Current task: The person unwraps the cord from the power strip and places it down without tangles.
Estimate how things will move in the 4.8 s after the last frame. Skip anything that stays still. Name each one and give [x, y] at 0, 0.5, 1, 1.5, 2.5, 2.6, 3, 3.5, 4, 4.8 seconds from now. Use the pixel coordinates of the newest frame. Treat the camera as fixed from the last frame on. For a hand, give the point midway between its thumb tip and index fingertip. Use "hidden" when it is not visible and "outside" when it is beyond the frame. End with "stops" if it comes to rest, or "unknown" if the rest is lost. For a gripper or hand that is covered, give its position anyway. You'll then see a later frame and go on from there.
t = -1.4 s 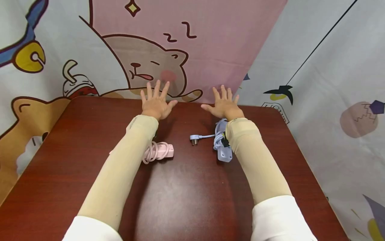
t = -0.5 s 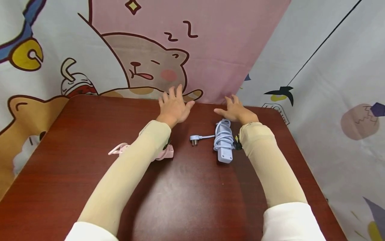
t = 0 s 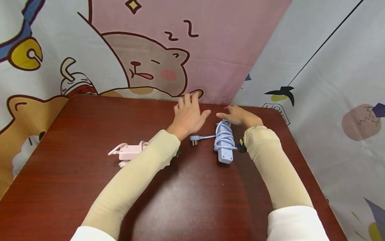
light blue power strip with cord: [224, 142] [224, 142] [226, 142] [226, 142] [224, 141] [224, 142] [226, 142] [221, 135] [216, 129] [203, 107]
left hand: [208, 101] [226, 130] [229, 145] [229, 151] [220, 154] [220, 155] [224, 154] [214, 145] [209, 133] [193, 110]
right hand: [226, 110] [224, 116] [222, 119] [222, 119] [231, 120] [232, 121] [234, 121] [234, 122] [233, 116] [232, 95]

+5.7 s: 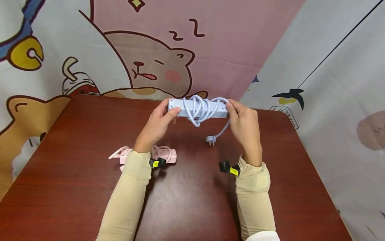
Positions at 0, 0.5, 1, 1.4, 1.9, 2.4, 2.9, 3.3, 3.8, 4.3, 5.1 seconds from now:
light blue power strip with cord: [198, 108] [196, 110] [195, 112] [192, 111] [190, 111] [189, 112] [186, 108] [183, 105] [180, 103] stops
left hand: [183, 107] [182, 105] [179, 107] [176, 106] [172, 104] [171, 104] [167, 103] [165, 101] [161, 99] stops
right hand: [232, 101] [231, 105] [230, 107] [228, 106] [230, 104] [231, 106] [230, 108] [229, 110] [226, 115] [224, 116] [225, 118]

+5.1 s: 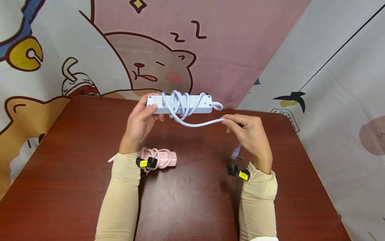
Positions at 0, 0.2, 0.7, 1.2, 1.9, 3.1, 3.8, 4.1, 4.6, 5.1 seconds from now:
light blue power strip with cord: [179, 104] [180, 105] [181, 106] [182, 106] [183, 108] [184, 119] [172, 108] [167, 105] [161, 100] [161, 100]
left hand: [161, 100] [162, 101] [163, 101] [164, 102] [165, 104] [165, 108] [152, 100] [147, 98] [143, 97] [143, 97]
right hand: [227, 121] [228, 120] [230, 119] [231, 116] [238, 111] [249, 103] [252, 107] [254, 109] [257, 115] [258, 113]

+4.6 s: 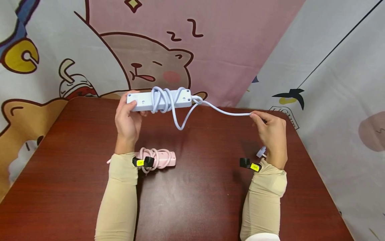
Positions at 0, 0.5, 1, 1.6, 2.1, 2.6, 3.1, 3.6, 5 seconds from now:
light blue power strip with cord: [159, 100] [159, 100] [159, 101] [160, 102] [161, 102] [162, 104] [168, 104] [171, 106] [181, 113]
left hand: [140, 97] [140, 97] [140, 98] [141, 98] [142, 98] [144, 99] [149, 99] [154, 100] [164, 104]
right hand: [256, 113] [257, 112] [252, 118] [245, 127] [244, 117] [226, 110] [194, 116] [187, 118] [216, 109]

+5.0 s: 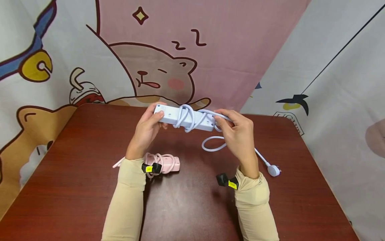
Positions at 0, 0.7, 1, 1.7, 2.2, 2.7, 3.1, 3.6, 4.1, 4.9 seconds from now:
light blue power strip with cord: [185, 118] [183, 121] [180, 120] [171, 112] [168, 109] [169, 108] [170, 109] [172, 111] [176, 115] [175, 115]
left hand: [168, 109] [166, 109] [163, 108] [154, 104] [150, 103] [151, 103] [152, 103] [154, 104] [158, 106] [157, 106]
right hand: [219, 114] [225, 115] [225, 117] [222, 119] [219, 122] [217, 126] [217, 125] [228, 116] [237, 108] [235, 109]

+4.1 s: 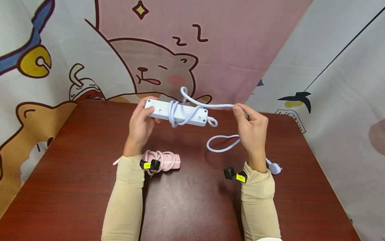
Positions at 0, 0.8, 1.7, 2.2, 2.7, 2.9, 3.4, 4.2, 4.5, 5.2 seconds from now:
light blue power strip with cord: [176, 112] [175, 113] [167, 107] [165, 104] stops
left hand: [158, 104] [157, 103] [148, 100] stops
right hand: [239, 106] [237, 107] [230, 123] [229, 145] [233, 146] [233, 142] [217, 115] [202, 129] [202, 131] [212, 123]

